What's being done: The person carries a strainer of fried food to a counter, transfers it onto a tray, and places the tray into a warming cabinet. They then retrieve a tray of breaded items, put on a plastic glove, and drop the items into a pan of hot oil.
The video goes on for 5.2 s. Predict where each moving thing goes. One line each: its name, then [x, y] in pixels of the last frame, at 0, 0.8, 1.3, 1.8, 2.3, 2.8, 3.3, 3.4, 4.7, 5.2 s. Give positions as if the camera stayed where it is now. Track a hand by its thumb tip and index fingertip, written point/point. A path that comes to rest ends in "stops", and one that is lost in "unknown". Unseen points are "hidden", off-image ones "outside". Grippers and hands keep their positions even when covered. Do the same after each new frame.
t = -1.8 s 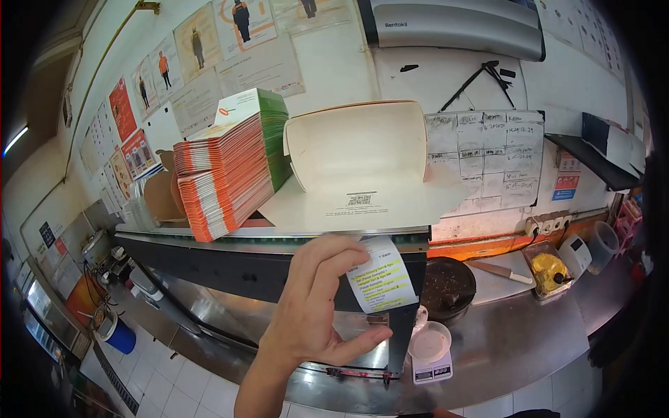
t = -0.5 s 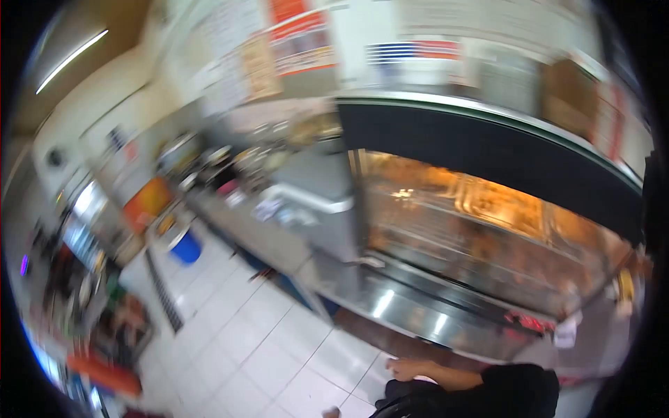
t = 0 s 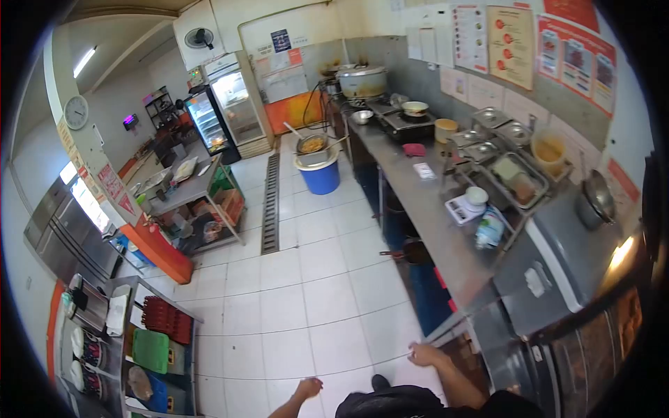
long-handled metal mesh strainer: [310, 144] [310, 144] [310, 144] [310, 144] [310, 144] [310, 142] [308, 134] [312, 127] [336, 145] [337, 252]
left hand: [320, 382]/[321, 384] [265, 269]/[266, 274] [254, 220]/[258, 225] [250, 189]/[251, 191] [250, 155]/[252, 157] [258, 130]/[258, 132] [279, 129]/[280, 130] [277, 132]/[278, 133] [311, 168]/[313, 171] [330, 204]/[332, 206]
right hand: [408, 357]/[411, 349] [359, 282]/[359, 285] [305, 173]/[306, 177] [284, 162]/[289, 171] [281, 130]/[281, 132] [293, 127]/[292, 128] [273, 127]/[272, 128] [271, 123]/[270, 125] [271, 144]/[275, 148] [279, 193]/[276, 196]

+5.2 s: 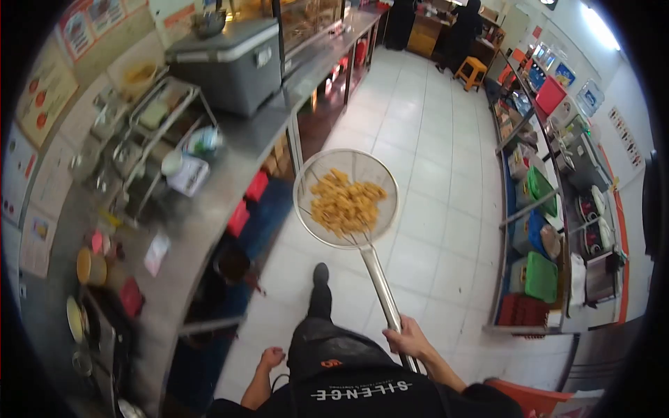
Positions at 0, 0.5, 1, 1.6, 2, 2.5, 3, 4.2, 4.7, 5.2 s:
long-handled metal mesh strainer: [348, 204] [400, 108] [404, 57] [400, 37] [397, 41] [398, 41] [398, 44] [402, 50] [408, 52] [430, 36]
left hand: [283, 353]/[282, 350] [332, 110]/[330, 112] [350, 121]/[356, 134] [382, 95]/[388, 92] [385, 94]/[392, 93] [383, 86]/[391, 85] [402, 86]/[409, 84] [395, 88]/[402, 87] [375, 69]/[378, 74] [407, 52]/[405, 55]
right hand: [384, 332]/[391, 329] [407, 153]/[412, 154] [426, 83]/[428, 85] [422, 48]/[424, 49] [421, 46]/[425, 48] [424, 46]/[427, 47] [432, 43]/[435, 46] [438, 57]/[441, 58] [431, 61]/[433, 64] [462, 40]/[460, 45]

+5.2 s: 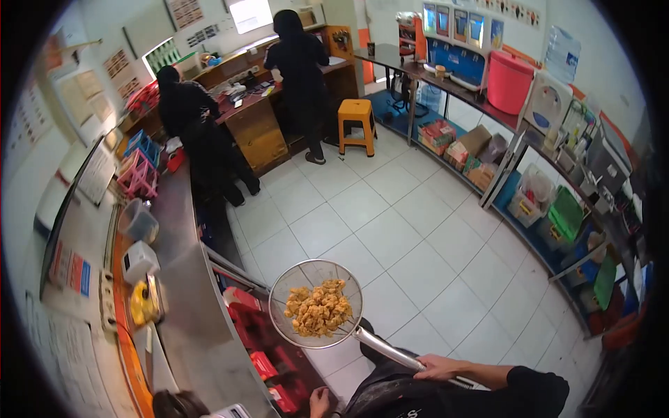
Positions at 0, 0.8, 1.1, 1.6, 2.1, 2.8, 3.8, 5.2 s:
long-handled metal mesh strainer: [320, 305] [270, 193] [255, 183] [252, 227] [246, 229] [245, 270] [242, 284] [234, 284]
left hand: [325, 389]/[324, 387] [324, 323]/[327, 326] [319, 304]/[325, 307] [408, 251]/[410, 256] [411, 322]/[411, 323] unknown
right hand: [413, 376]/[411, 369] [365, 205]/[364, 211] [350, 166]/[348, 177] [343, 145]/[343, 151] [332, 147]/[331, 148] [389, 210]/[383, 203] [396, 213]/[394, 210] [376, 177]/[372, 174]

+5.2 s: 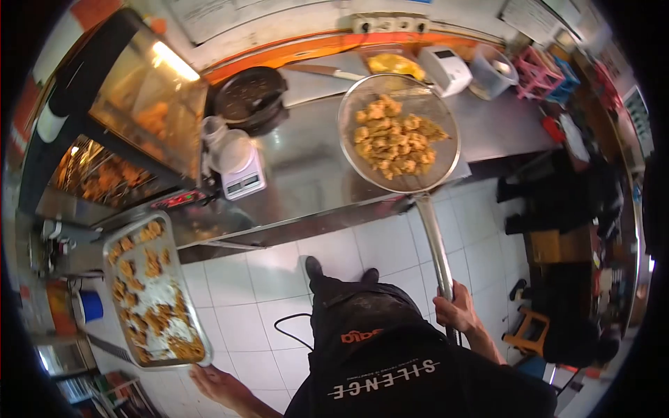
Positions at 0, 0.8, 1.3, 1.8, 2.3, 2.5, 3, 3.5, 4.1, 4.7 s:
long-handled metal mesh strainer: [400, 139] [433, 151] [407, 147] [391, 142] [392, 141] [388, 138] [369, 106] [352, 100] [356, 90] [348, 83]
metal tray of fried chicken pieces: [155, 293] [337, 176] [346, 174] [347, 171] [324, 138] stops
left hand: [195, 365]/[189, 359] [336, 214]/[335, 217] [309, 202]/[309, 201] [311, 201]/[310, 204] [318, 207]/[317, 207] [314, 200]/[313, 202] [313, 175]/[311, 177] [306, 177]/[306, 177] [306, 176]/[303, 175] [302, 178]/[300, 177]
right hand: [437, 300]/[442, 299] [448, 298]/[448, 297] [408, 294]/[413, 288] [394, 295]/[406, 295] [394, 290]/[404, 292] [394, 283]/[404, 284] [383, 234]/[394, 233] [375, 225]/[385, 223] [376, 234]/[387, 228] [370, 240]/[384, 224]

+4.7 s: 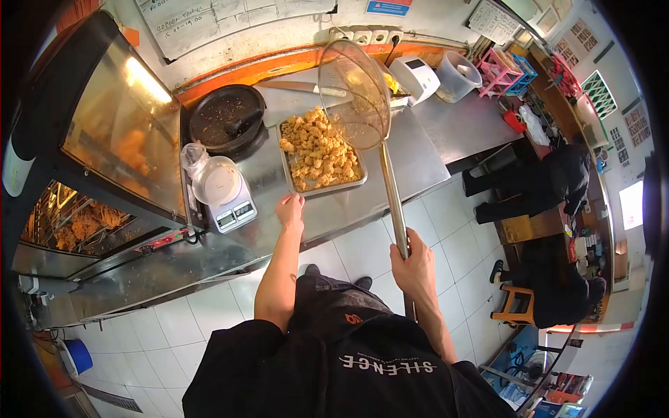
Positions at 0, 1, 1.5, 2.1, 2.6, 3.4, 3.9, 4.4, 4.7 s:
long-handled metal mesh strainer: [355, 100] [216, 100] stops
metal tray of fried chicken pieces: [321, 153] [321, 153] [321, 153] [321, 153] [324, 159] [327, 147] [301, 181] [310, 172] [283, 161]
left hand: [297, 195]/[293, 194] [306, 215]/[306, 217] [302, 215]/[299, 214] [299, 219]/[296, 214] [298, 206]/[294, 202] [299, 200]/[294, 192] [284, 257]/[275, 247] [314, 239]/[300, 233] [255, 227]/[240, 219]
right hand: [397, 248]/[404, 232] [243, 196]/[245, 196] [241, 214]/[245, 197] [247, 213]/[255, 196] [368, 177]/[368, 172] [374, 171]/[371, 166] [380, 195]/[375, 185] [369, 174]/[360, 168] [327, 158]/[318, 151]

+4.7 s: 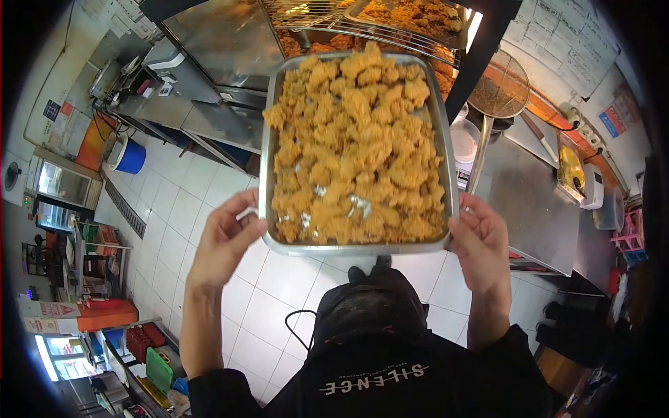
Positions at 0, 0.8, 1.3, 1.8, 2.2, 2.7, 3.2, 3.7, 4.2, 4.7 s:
long-handled metal mesh strainer: [498, 88] [498, 88] [498, 88] [498, 88] [498, 88] [498, 88] [498, 88] [497, 64] [545, 168] [430, 288]
metal tray of fried chicken pieces: [358, 153] outside outside outside outside stops
sliding glass cabinet door: [225, 47] [225, 47] [225, 47] [225, 47] [233, 34] [283, 36] [354, 35] stops
left hand: [242, 209]/[245, 184] [221, 11]/[234, 10] [211, 33]/[221, 27] [192, 42]/[195, 36] [193, 7]/[175, 4] outside outside [320, 202]/[320, 182] [215, 326]/[219, 327] [159, 259]/[161, 255]
right hand: [440, 209]/[438, 186] outside outside outside [285, 60]/[296, 51] [336, 317]/[335, 323] [460, 180]/[485, 191] [465, 164]/[470, 175] [376, 275]/[381, 283] [269, 278]/[278, 287]

